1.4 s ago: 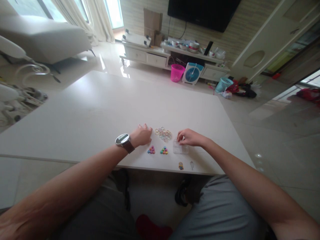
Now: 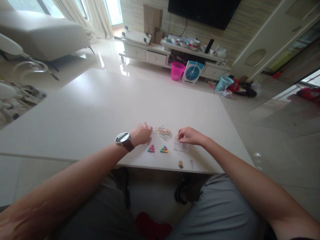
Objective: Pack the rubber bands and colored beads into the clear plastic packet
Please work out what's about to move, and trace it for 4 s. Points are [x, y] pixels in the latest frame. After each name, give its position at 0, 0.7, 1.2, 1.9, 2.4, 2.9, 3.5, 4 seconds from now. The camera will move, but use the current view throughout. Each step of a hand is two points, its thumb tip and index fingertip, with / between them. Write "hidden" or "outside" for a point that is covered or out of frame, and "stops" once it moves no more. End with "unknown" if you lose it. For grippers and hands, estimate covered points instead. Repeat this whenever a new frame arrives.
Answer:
clear plastic packet: [182, 145] [180, 150] [182, 142] [181, 152] [181, 146] [179, 144] [179, 148] [179, 147]
right hand: [180, 142]/[180, 142] [180, 147]/[180, 148] [183, 138]/[182, 139] [180, 149]/[180, 150] [181, 143]/[181, 144] [179, 140]/[177, 142] stops

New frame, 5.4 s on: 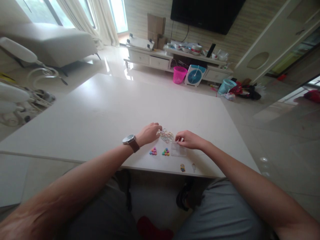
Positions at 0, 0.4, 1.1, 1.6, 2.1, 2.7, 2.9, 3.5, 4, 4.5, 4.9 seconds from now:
thin rubber band: hidden hidden hidden [171, 134] [172, 132] [172, 132] [172, 133] [172, 134] [177, 142] [175, 145] [176, 145]
left hand: [161, 134]/[162, 132] [164, 135]/[166, 137] [162, 135]/[163, 136] [170, 134]/[169, 132] [175, 134]/[170, 132] [174, 133]/[170, 131] [174, 134]/[170, 132] [175, 137]/[171, 134] [169, 138]/[169, 135] [166, 138]/[168, 138] [166, 138]/[169, 138]
right hand: [179, 143]/[176, 143] [180, 142]/[178, 143] [180, 142]/[177, 144] [175, 139]/[172, 135] [172, 136]/[170, 135] [173, 134]/[172, 134] [173, 135]/[172, 134] [175, 136]/[173, 137] [179, 142]/[177, 143] [177, 145]/[176, 147] [177, 145]/[175, 146]

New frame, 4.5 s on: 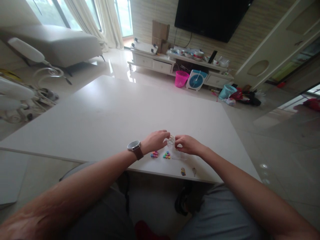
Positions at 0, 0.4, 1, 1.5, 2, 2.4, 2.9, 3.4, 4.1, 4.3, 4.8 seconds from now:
thin rubber band: hidden hidden hidden hidden hidden [173, 137] [173, 138] [173, 139] [174, 140] [176, 145] [177, 148]
left hand: [167, 141]/[169, 141] [167, 141]/[170, 141] [162, 139]/[166, 138] [162, 142]/[168, 141] [166, 140]/[169, 138] [173, 139]/[173, 138] [173, 140]/[173, 138] [175, 138]/[174, 137] [171, 139]/[171, 136] [161, 135]/[165, 136] [159, 136]/[162, 137]
right hand: [178, 148]/[177, 150] [178, 148]/[176, 149] [179, 142]/[175, 142] [179, 144]/[171, 145] [177, 142]/[172, 142] [175, 139]/[172, 140] [177, 138]/[174, 139] [176, 140]/[174, 142] [176, 141]/[176, 141] [179, 145]/[178, 146] [178, 148]/[176, 149]

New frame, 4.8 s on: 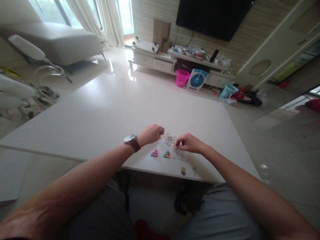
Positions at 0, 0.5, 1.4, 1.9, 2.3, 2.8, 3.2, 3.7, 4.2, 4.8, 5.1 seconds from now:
thin rubber band: hidden hidden hidden [167, 140] [167, 140] [168, 138] [169, 138] [170, 140] [177, 145] [176, 148] hidden
left hand: [159, 135]/[162, 136] [164, 143]/[168, 144] [160, 146]/[161, 144] [163, 139]/[164, 141] [164, 138]/[165, 138] [168, 140]/[169, 138] [170, 140]/[171, 136] [171, 142]/[172, 138] [165, 138]/[166, 136] [155, 132]/[158, 132] [156, 132]/[158, 133]
right hand: [178, 148]/[176, 149] [178, 149]/[177, 150] [177, 147]/[175, 148] [172, 148]/[168, 148] [172, 146]/[168, 145] [174, 144]/[167, 141] [173, 141]/[168, 138] [171, 143]/[170, 141] [179, 146]/[178, 147] [179, 148]/[176, 149] [178, 141]/[175, 141]

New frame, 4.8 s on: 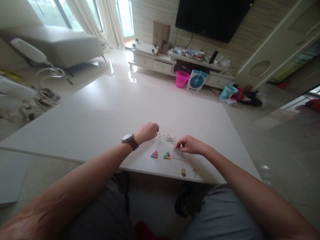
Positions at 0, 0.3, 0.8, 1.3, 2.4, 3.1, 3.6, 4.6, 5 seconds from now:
thin rubber band: [174, 140] [174, 140] [175, 140] [177, 142] [177, 147] hidden hidden hidden hidden
left hand: [155, 133]/[158, 133] [155, 133]/[158, 134] [157, 133]/[158, 134] [157, 134]/[158, 135] [157, 134]/[158, 135] [158, 139]/[161, 136] stops
right hand: [179, 149]/[176, 150] [178, 142]/[175, 142] [175, 144]/[174, 146] [180, 141]/[177, 142] [179, 148]/[178, 150] [177, 143]/[175, 142] [174, 144]/[173, 145] [181, 143]/[180, 144] [182, 145]/[179, 145]

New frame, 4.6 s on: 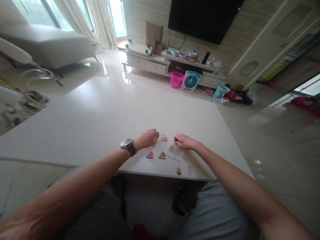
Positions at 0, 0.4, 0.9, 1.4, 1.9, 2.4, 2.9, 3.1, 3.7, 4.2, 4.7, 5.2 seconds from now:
thin rubber band: hidden hidden hidden hidden hidden hidden hidden hidden [164, 139] [165, 139] [173, 146] [173, 146]
left hand: [156, 139]/[158, 139] [156, 138]/[157, 138] [155, 137]/[156, 136] [152, 138]/[155, 137] [155, 137]/[156, 136] [155, 138]/[157, 137] [160, 141]/[162, 143] [160, 141]/[161, 143] [160, 140]/[161, 138] [164, 139]/[165, 139] [158, 139]/[160, 138] [156, 138]/[159, 137]
right hand: [176, 143]/[176, 144] [177, 144]/[174, 144] [179, 147]/[174, 148] [171, 143]/[169, 143] [167, 146]/[164, 146] [167, 146]/[162, 143] [169, 143]/[166, 142] [169, 143]/[167, 144] [168, 143]/[167, 143] [165, 141]/[165, 142] [175, 145]/[175, 146] [175, 141]/[174, 142]

